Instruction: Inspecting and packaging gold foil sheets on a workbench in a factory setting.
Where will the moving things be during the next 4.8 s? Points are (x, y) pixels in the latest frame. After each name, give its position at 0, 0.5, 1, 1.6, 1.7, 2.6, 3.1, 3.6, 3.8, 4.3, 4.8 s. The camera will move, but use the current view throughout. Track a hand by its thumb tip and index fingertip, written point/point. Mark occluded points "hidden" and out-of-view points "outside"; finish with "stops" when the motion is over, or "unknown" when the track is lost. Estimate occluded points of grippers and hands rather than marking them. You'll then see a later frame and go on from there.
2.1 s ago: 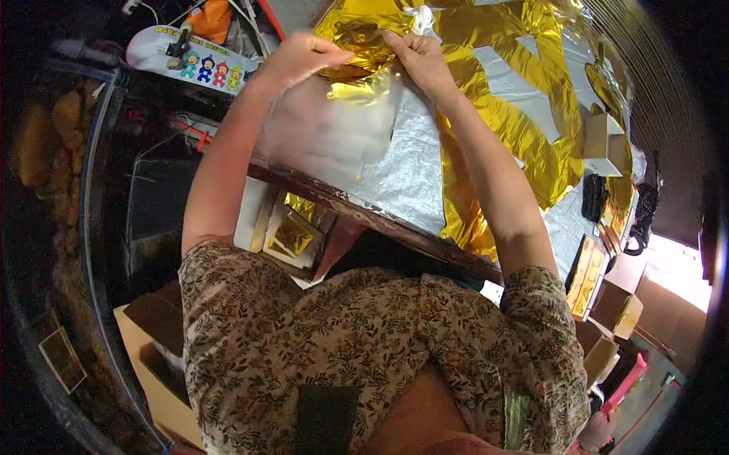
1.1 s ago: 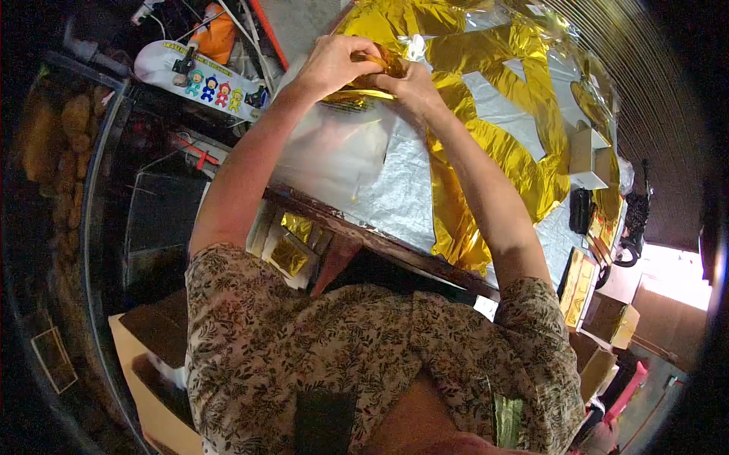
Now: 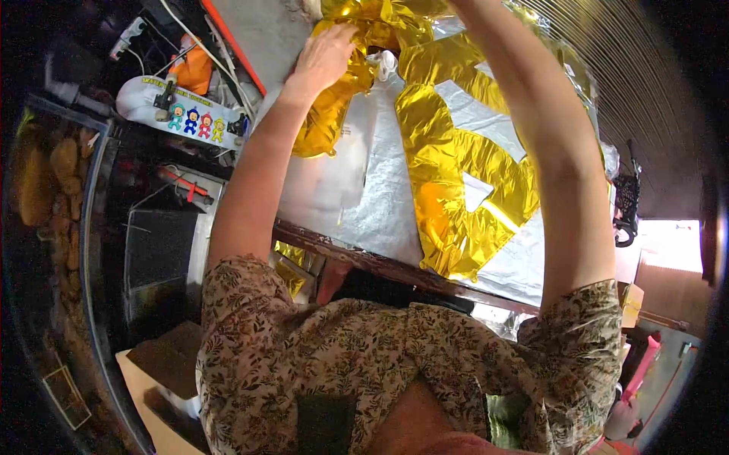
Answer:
gold foil letter balloon: (393, 16) hidden hidden (471, 171) (461, 163) (478, 189) (476, 196) (473, 203) (471, 201) (485, 178) (485, 178)
left hand: (353, 45)/(359, 33) (371, 54)/(369, 42) (440, 57)/(469, 91) (451, 108)/(437, 101) (448, 104)/(438, 100) (440, 149)/(438, 119) (447, 147)/(443, 124) (437, 153)/(430, 130) (436, 189)/(440, 162) (443, 204)/(452, 172) (464, 211)/(474, 178)

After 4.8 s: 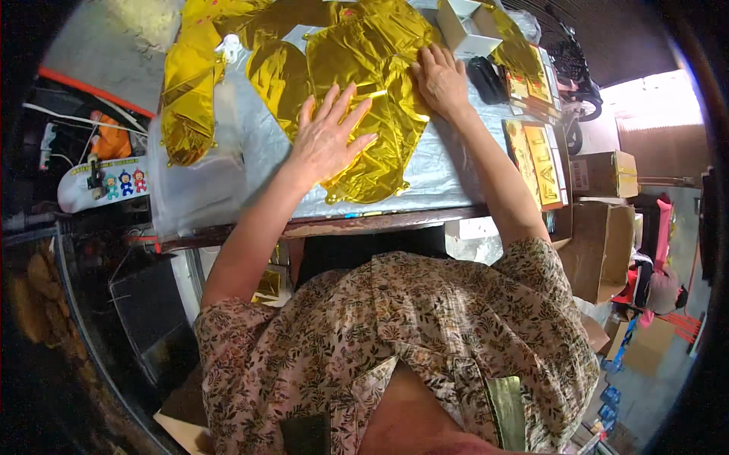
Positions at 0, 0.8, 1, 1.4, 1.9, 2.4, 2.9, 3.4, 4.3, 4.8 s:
left hand: (374, 138)/(370, 100) (377, 141)/(377, 101) (371, 144)/(370, 103) (377, 140)/(374, 102) (321, 127)/(310, 96) (329, 137)/(314, 105) (328, 136)/(313, 105) (326, 135)/(314, 103) (325, 129)/(311, 99) (343, 129)/(333, 98)
right hand: (419, 65)/(429, 47) (404, 21)/(409, 11) outside (412, 25)/(412, 9) (391, 125)/(403, 91) (370, 143)/(370, 107) (362, 143)/(373, 105) (367, 138)/(372, 101) (377, 153)/(374, 118) (378, 155)/(375, 121)

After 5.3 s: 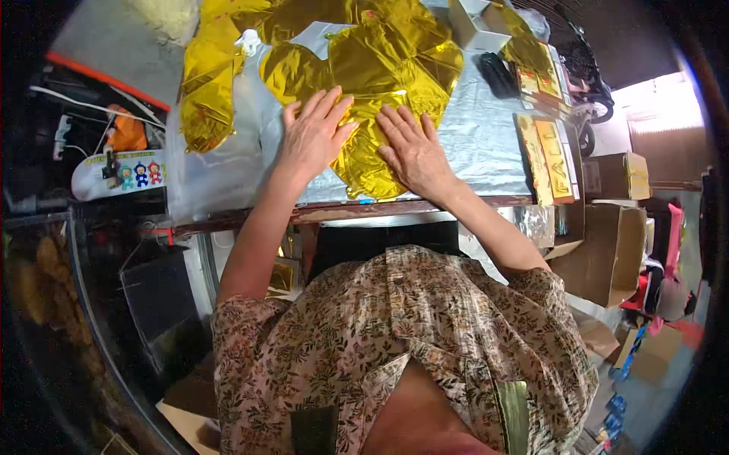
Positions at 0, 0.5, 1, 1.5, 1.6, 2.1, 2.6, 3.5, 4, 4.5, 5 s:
gold foil letter balloon with valve tab: (518, 40) (518, 40) (518, 40) (518, 40) (510, 15) (511, 13) (566, 40) (653, 135) (579, 108) (588, 114) (530, 167)
left hand: (353, 126)/(347, 99) (352, 125)/(349, 98) (348, 125)/(345, 97) (362, 130)/(367, 101) (369, 128)/(376, 101) (464, 118)/(474, 97) (559, 42)/(548, 29) (591, 44)/(575, 36) (571, 130)/(569, 24) (556, 116)/(572, 73) (540, 88)/(558, 83)
right hand: (383, 150)/(382, 117) (385, 147)/(385, 114) (401, 137)/(408, 100) (517, 55)/(524, 47) (512, 55)/(519, 53) (511, 47)/(513, 47) (553, 39)/(550, 45) (660, 105)/(667, 78) (619, 24)/(601, 13) unknown

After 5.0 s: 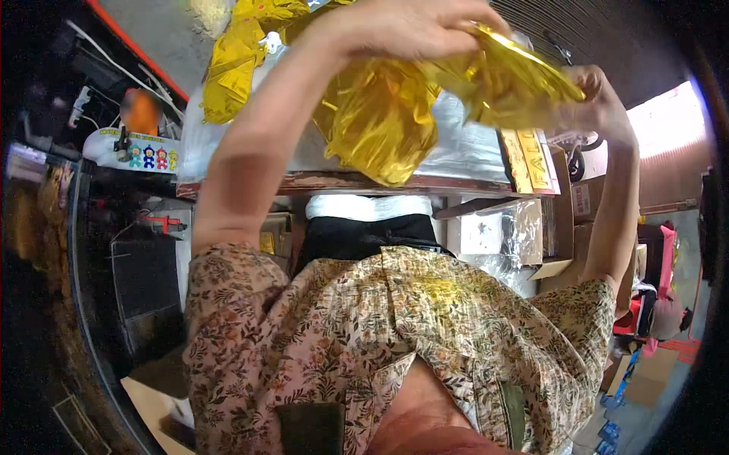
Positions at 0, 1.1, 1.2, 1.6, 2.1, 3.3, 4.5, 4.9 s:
gold foil letter balloon with valve tab: (467, 80) (404, 45) (386, 64) (381, 80) (368, 87) (352, 92) (364, 80) (366, 81)
left hand: (483, 50)/(502, 50) (344, 24)/(348, 8) (337, 38)/(336, 22) (340, 61)/(341, 68) (335, 78)/(335, 71) (341, 88)/(340, 83) (340, 87)/(340, 80) (350, 98)/(347, 90)
right hand: (552, 107)/(550, 93) (452, 107)/(442, 86) (414, 143)/(408, 127) (385, 157)/(377, 140) (396, 158)/(388, 141) (379, 179)/(389, 145) (377, 129)/(378, 103) unknown

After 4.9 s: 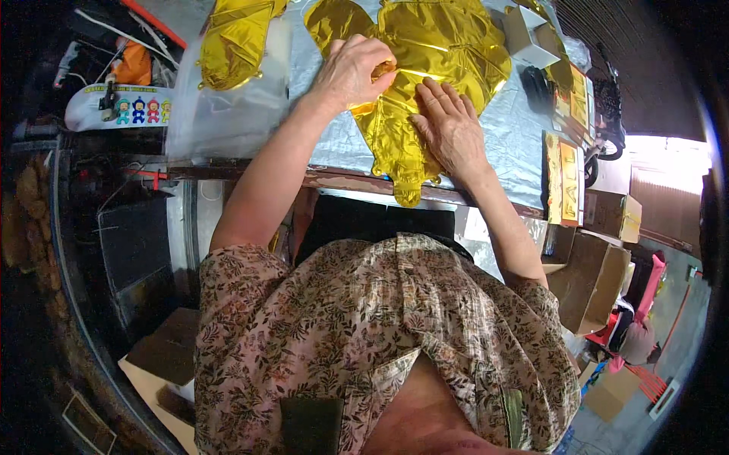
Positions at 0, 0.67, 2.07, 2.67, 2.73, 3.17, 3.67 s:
gold foil letter A balloon: (339, 23) (339, 23) (346, 40) (351, 40) (351, 40) (353, 39) (376, 69)
left hand: (390, 73)/(388, 63) (390, 73)/(388, 62) (350, 55)/(323, 48) (369, 62)/(321, 36) (368, 62)/(320, 35) (370, 61)/(321, 36) (386, 46)/(372, 32)

